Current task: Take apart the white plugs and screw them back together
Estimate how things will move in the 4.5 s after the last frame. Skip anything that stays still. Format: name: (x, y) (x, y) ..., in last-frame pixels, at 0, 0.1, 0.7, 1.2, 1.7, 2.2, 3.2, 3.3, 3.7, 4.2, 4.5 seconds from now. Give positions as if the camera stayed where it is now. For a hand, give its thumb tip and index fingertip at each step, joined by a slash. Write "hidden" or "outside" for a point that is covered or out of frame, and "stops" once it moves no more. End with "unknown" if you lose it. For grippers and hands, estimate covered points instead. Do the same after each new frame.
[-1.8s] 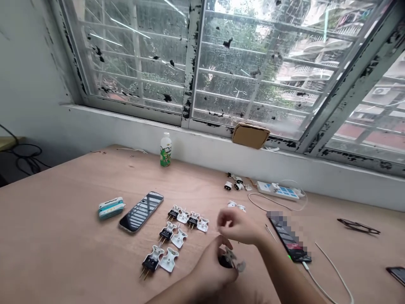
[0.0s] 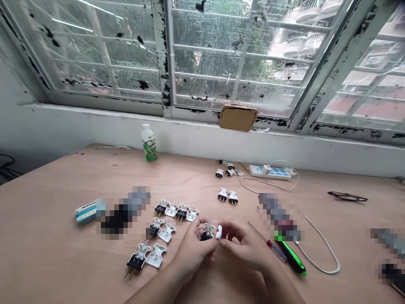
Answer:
black and white plug body with prongs: (207, 232) (208, 233) (213, 228) (213, 227) (214, 231) stops
white plug cover: (219, 231) (219, 233) (216, 225) (215, 224) (214, 228) (216, 228) (216, 230) (216, 231) (216, 231) (214, 229) (213, 228)
left hand: (223, 239)/(211, 225) (223, 240)/(211, 224) (222, 234)/(213, 216) (219, 231)/(213, 216) (219, 229)/(214, 219) (221, 233)/(213, 217) (223, 239)/(216, 220) (224, 239)/(216, 220) (224, 239)/(217, 221) (219, 229)/(212, 220) (218, 228)/(212, 220)
right hand: (219, 242)/(217, 231) (219, 242)/(220, 235) (219, 228)/(219, 225) (217, 226)/(218, 230) (225, 223)/(221, 229) (231, 228)/(228, 233) (222, 235)/(216, 241) (222, 235)/(216, 241) (221, 236)/(213, 236) (267, 218)/(264, 222) (271, 244)/(268, 244)

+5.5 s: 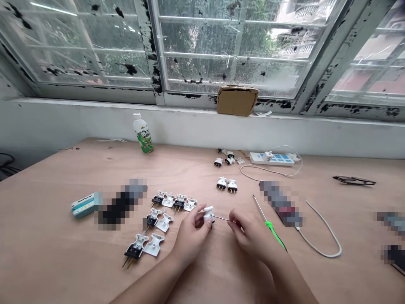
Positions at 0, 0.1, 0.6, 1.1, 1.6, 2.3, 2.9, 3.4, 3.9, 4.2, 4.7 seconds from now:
right hand: (234, 222)/(235, 228) (234, 221)/(235, 228) (234, 222)/(234, 229) (234, 224)/(233, 229) (235, 226)/(227, 217) (236, 219)/(231, 208) (235, 220)/(232, 207) (234, 226)/(233, 227) (233, 224)/(230, 215) (233, 225)/(232, 217) (233, 223)/(234, 228)

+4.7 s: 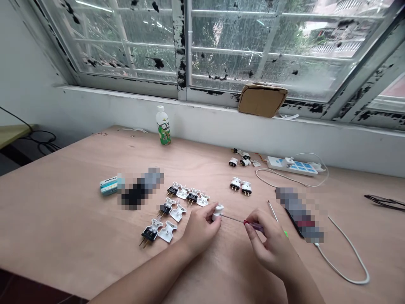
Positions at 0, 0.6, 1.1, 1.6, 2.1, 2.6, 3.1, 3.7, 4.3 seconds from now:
black and white plug body with prongs: (217, 212) (216, 212) (216, 212) (220, 209) (223, 176) (228, 179) stops
white plug cover: (218, 211) (216, 211) (217, 211) (220, 207) (223, 175) (228, 177) stops
small screwdriver with red and blue handle: (245, 222) (242, 226) (244, 224) (253, 210) (254, 216) hidden hidden (273, 224) (273, 224)
white plug cover: (203, 200) (203, 200) (203, 200) (203, 200) (203, 200) (203, 200) (202, 199) (216, 226) (228, 233)
left hand: (220, 217)/(223, 204) (219, 216)/(221, 204) (219, 217)/(221, 204) (224, 213)/(220, 201) (227, 173)/(224, 170) (231, 178)/(227, 174) (201, 208)/(207, 199) (219, 234)/(219, 227) (218, 212)/(223, 214)
right hand: (247, 224)/(247, 229) (243, 227)/(246, 238) (244, 215)/(248, 229) (254, 211)/(251, 207) (260, 219)/(255, 220) (270, 218)/(262, 215) (263, 213)/(258, 213) (242, 221)/(237, 221) (237, 230)/(233, 235)

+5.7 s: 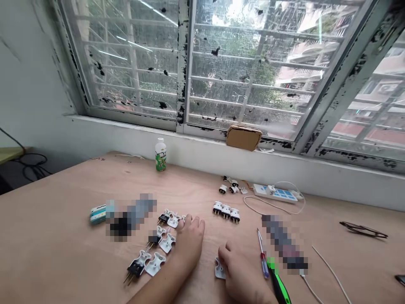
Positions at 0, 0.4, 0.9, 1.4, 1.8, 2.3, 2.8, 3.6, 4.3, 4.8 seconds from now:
white plug cover: (220, 269) (219, 266) (219, 266) (219, 266) (219, 264) (218, 265) (217, 263) (220, 263) (221, 263) (222, 260)
left hand: (197, 231)/(204, 227) (206, 239)/(214, 239) (212, 243)/(217, 245) (211, 247)/(217, 247) (211, 248)/(219, 250) (220, 274)/(220, 268) (221, 273)/(219, 268) (221, 277)/(219, 268) (223, 282)/(220, 265) (212, 254)/(221, 246)
right hand: (229, 268)/(221, 266) (226, 261)/(220, 270) (227, 262)/(221, 267) (225, 262)/(218, 271) (226, 262)/(220, 270) (226, 262)/(220, 266) (228, 264)/(224, 266) (232, 255)/(229, 259) (229, 247)/(227, 251) (226, 254)/(221, 252)

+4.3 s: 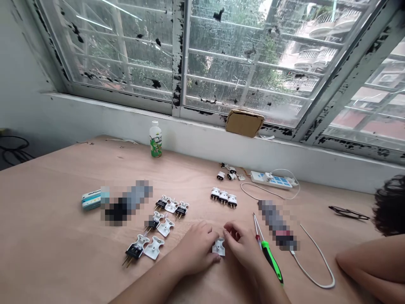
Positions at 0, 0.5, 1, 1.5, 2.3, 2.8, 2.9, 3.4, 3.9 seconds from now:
white plug cover: (219, 247) (221, 243) (220, 242) (226, 245) stops
black and white plug body with prongs: (182, 209) (182, 209) (184, 208) (210, 238) (213, 243) (218, 234) stops
left hand: (220, 262)/(218, 247) (210, 238)/(219, 230) (186, 213)/(184, 213) (217, 248)/(208, 243) (211, 222)/(215, 222) (212, 218)/(212, 212) (211, 218)/(213, 213) (213, 216)/(211, 216) (217, 219)/(217, 219)
right hand: (226, 231)/(224, 234) (223, 237)/(218, 236) (222, 236)/(219, 237) (229, 239)/(221, 237) (213, 258)/(217, 247) (221, 246)/(214, 224) (222, 244)/(215, 221) (217, 240)/(217, 217) (215, 241)/(216, 218)

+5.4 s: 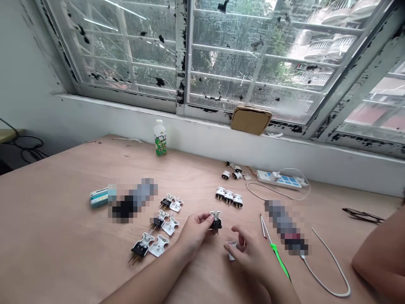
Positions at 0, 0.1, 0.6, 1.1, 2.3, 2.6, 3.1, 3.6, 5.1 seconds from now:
white plug cover: (232, 251) (232, 246) (240, 231) (237, 228) (230, 224) (230, 224) (227, 223) (221, 223) (221, 227)
black and white plug body with prongs: (216, 221) (215, 221) (217, 223) (221, 226) (227, 227) (227, 228) (226, 229) (220, 227) (223, 230)
left hand: (218, 215)/(219, 220) (218, 215)/(218, 220) (220, 218)/(220, 221) (222, 224)/(222, 223) (229, 232)/(233, 223) (230, 234)/(231, 227) (226, 227)/(228, 221) (224, 224)/(225, 220) (230, 235)/(234, 229)
right hand: (228, 245)/(228, 235) (229, 250)/(229, 244) (236, 232)/(231, 229) (239, 225)/(232, 214) (226, 231)/(231, 223) (226, 231)/(231, 223) (230, 231)/(229, 220) (235, 227)/(232, 221) (229, 230)/(229, 238)

